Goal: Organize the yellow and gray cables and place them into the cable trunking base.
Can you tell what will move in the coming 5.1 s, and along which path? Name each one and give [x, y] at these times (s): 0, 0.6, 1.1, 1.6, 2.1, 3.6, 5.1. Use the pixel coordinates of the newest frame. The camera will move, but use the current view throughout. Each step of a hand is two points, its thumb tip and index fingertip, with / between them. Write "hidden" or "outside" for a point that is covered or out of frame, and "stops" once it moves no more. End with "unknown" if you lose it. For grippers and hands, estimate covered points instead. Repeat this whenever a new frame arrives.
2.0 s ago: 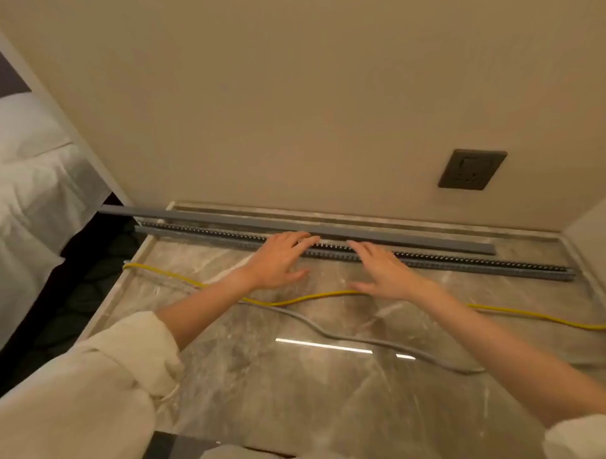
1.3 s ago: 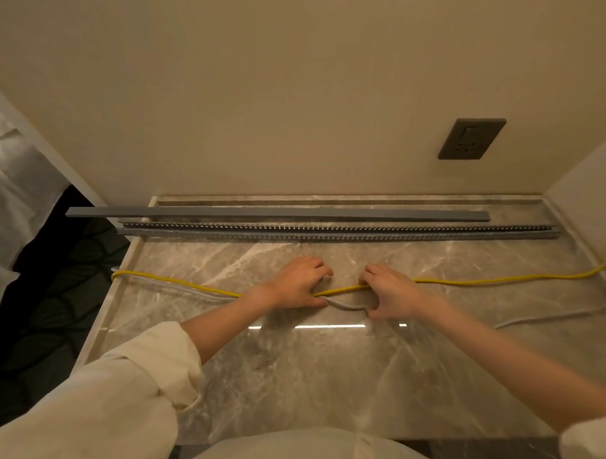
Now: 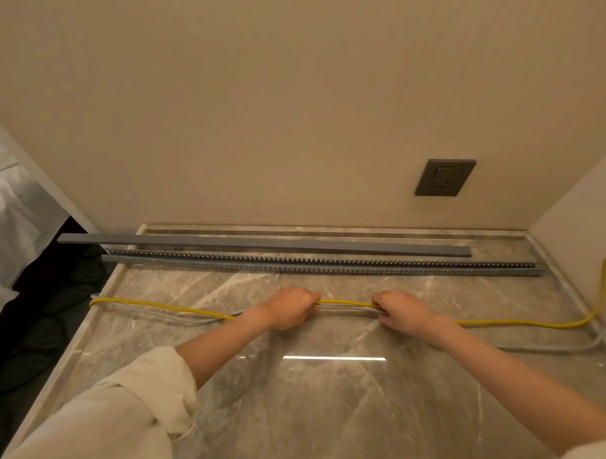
yellow and gray cables: [345, 305] [367, 259] [389, 245] [434, 258] [422, 255] [400, 264] [470, 269]
left hand: [313, 304]/[309, 306] [329, 267]/[324, 261] [378, 240]/[366, 242] [416, 269]/[406, 261] [400, 259]/[396, 254] [368, 270]/[367, 267] [442, 264]/[440, 265]
right hand: [379, 312]/[379, 310] [409, 273]/[416, 277] [466, 276]/[474, 279] [502, 263]/[501, 259] [476, 255]/[469, 255] [479, 264]/[458, 253] [521, 262]/[518, 264]

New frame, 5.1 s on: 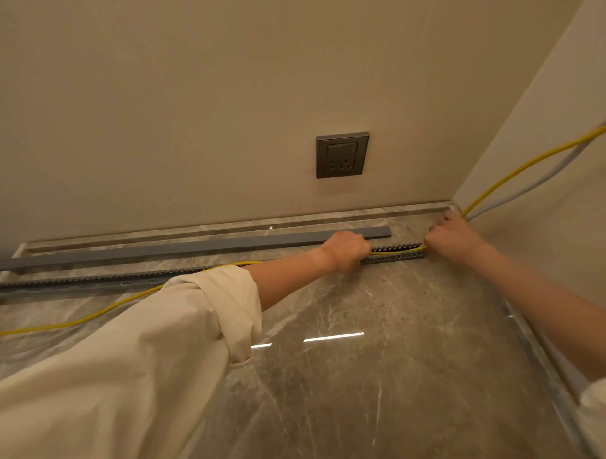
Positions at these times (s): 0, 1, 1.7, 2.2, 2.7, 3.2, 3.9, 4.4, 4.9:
yellow and gray cables: [383, 253] [315, 260] [231, 271] [228, 272] [215, 278] [149, 285] [133, 283] [133, 288] [119, 289]
left hand: [355, 251]/[354, 252] [302, 269]/[306, 246] [204, 285]/[209, 268] [197, 276]/[205, 274] [184, 281]/[190, 274] [129, 295]/[126, 285] [101, 291]/[107, 288] [86, 299]/[106, 282] [83, 303]/[100, 281]
right hand: [437, 238]/[437, 240] [340, 255]/[329, 232] [254, 268]/[254, 259] [256, 267]/[258, 270] [258, 269]/[253, 271] [168, 284]/[169, 276] [162, 286]/[164, 280] [167, 280]/[168, 280] [130, 297]/[138, 285]

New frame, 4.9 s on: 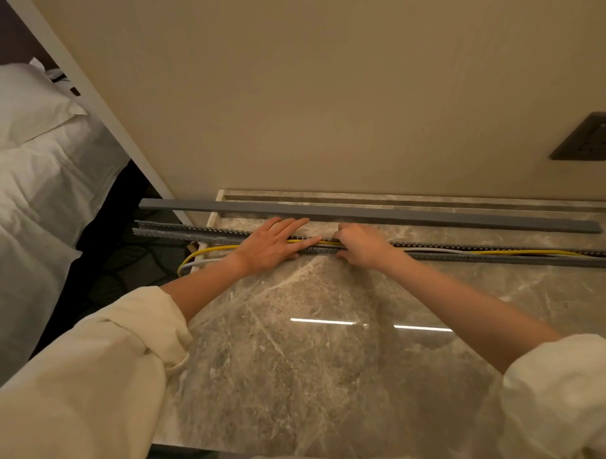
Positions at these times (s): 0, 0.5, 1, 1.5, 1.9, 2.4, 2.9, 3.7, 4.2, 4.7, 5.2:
yellow and gray cables: [328, 244] [322, 244] [315, 247] [286, 245] [258, 247] [216, 249] [295, 245] [311, 251] [315, 252] [346, 251] [356, 249]
left hand: [299, 251]/[318, 234] [261, 251]/[277, 234] [268, 246]/[284, 234] [259, 251]/[256, 236] [204, 260]/[164, 249] [187, 271]/[195, 256] [184, 253]/[180, 255] [174, 236]/[175, 230] [170, 234]/[171, 233] [197, 243]/[198, 236] [205, 240]/[206, 237]
right hand: [335, 253]/[337, 243] [354, 253]/[355, 247] [333, 257]/[331, 236] [311, 253]/[312, 247] [307, 254]/[303, 244] [229, 258]/[231, 245] [223, 241]/[222, 238] [237, 246]/[212, 225] [230, 244]/[212, 229] [255, 251]/[229, 229] [273, 253]/[255, 241]

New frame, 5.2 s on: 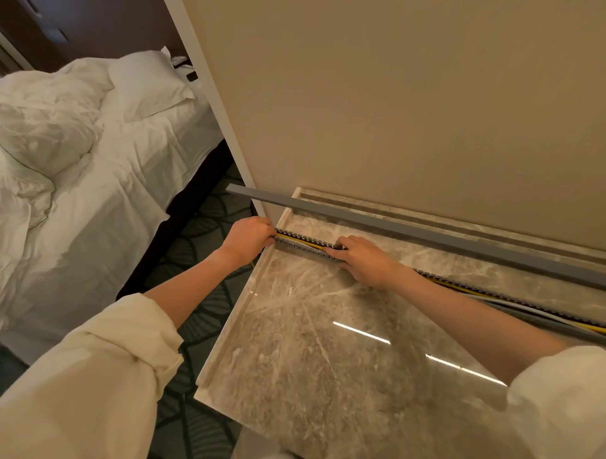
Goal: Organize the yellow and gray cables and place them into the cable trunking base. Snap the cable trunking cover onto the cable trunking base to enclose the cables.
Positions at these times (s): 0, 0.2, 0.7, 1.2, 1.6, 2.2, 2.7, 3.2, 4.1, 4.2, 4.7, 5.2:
yellow and gray cables: [426, 276] [445, 272] [450, 255] stops
gray trunking cover strip: [417, 233] [417, 233] [436, 232] [435, 222] [446, 218] [478, 254] [468, 250] [479, 246] [465, 256] [464, 256] [451, 254] [456, 259]
left hand: [277, 234]/[278, 231] [292, 230]/[293, 230] [302, 208]/[298, 210] [317, 208]/[322, 182] [315, 193]/[317, 181] [310, 217]/[313, 208] [322, 218]/[324, 211] [340, 221]/[342, 211] [283, 219]/[282, 218] [283, 219]/[281, 219] [280, 218]/[279, 216] [275, 224]/[280, 211]
right hand: [337, 260]/[322, 244] [354, 258]/[339, 241] [376, 222]/[371, 201] [372, 212]/[368, 199] [371, 207]/[369, 193] [423, 250]/[418, 235] [367, 232]/[355, 211] [390, 233]/[376, 210] [386, 245]/[381, 228] [374, 242]/[378, 234] [345, 235]/[335, 211] [346, 240]/[337, 215]

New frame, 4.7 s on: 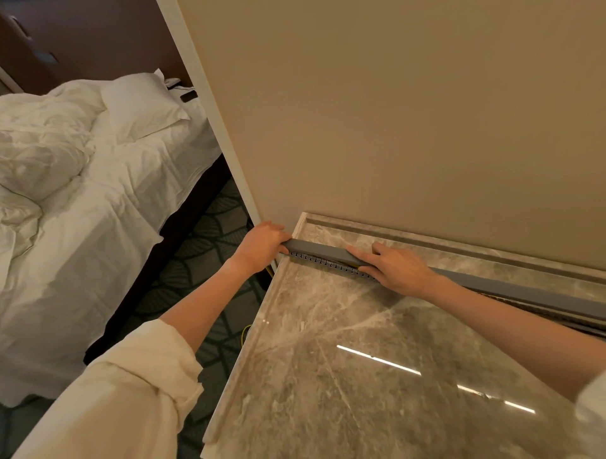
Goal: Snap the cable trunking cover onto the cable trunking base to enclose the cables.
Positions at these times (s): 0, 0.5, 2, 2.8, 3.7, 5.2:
gray trunking cover strip: [473, 283] [478, 288] [455, 283] [446, 281] [442, 286] [431, 285]
left hand: [288, 246]/[287, 243] [283, 252]/[287, 238] [287, 244]/[286, 240] [290, 239]/[290, 240] [297, 236]/[286, 247] [274, 257]/[287, 239]
right hand: [359, 264]/[346, 238] [359, 269]/[349, 242] [350, 264]/[365, 257] [292, 249]/[300, 240] [297, 256]/[302, 235] [303, 264]/[303, 242]

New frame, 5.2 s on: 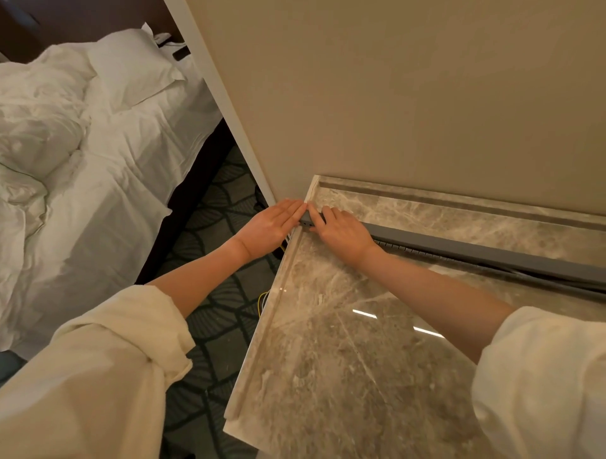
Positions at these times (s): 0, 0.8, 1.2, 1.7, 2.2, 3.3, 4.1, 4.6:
yellow and gray cables: [526, 277] [526, 277] [526, 277] [526, 277] [526, 277] outside outside hidden
gray trunking cover strip: [464, 251] outside [590, 277] outside outside outside outside outside
left hand: [286, 226]/[299, 206] [445, 260]/[444, 241] [523, 278]/[523, 260] [601, 291]/[599, 279] [565, 269]/[562, 261] outside outside outside
right hand: [318, 232]/[317, 208] [499, 274]/[511, 252] outside outside outside outside outside outside

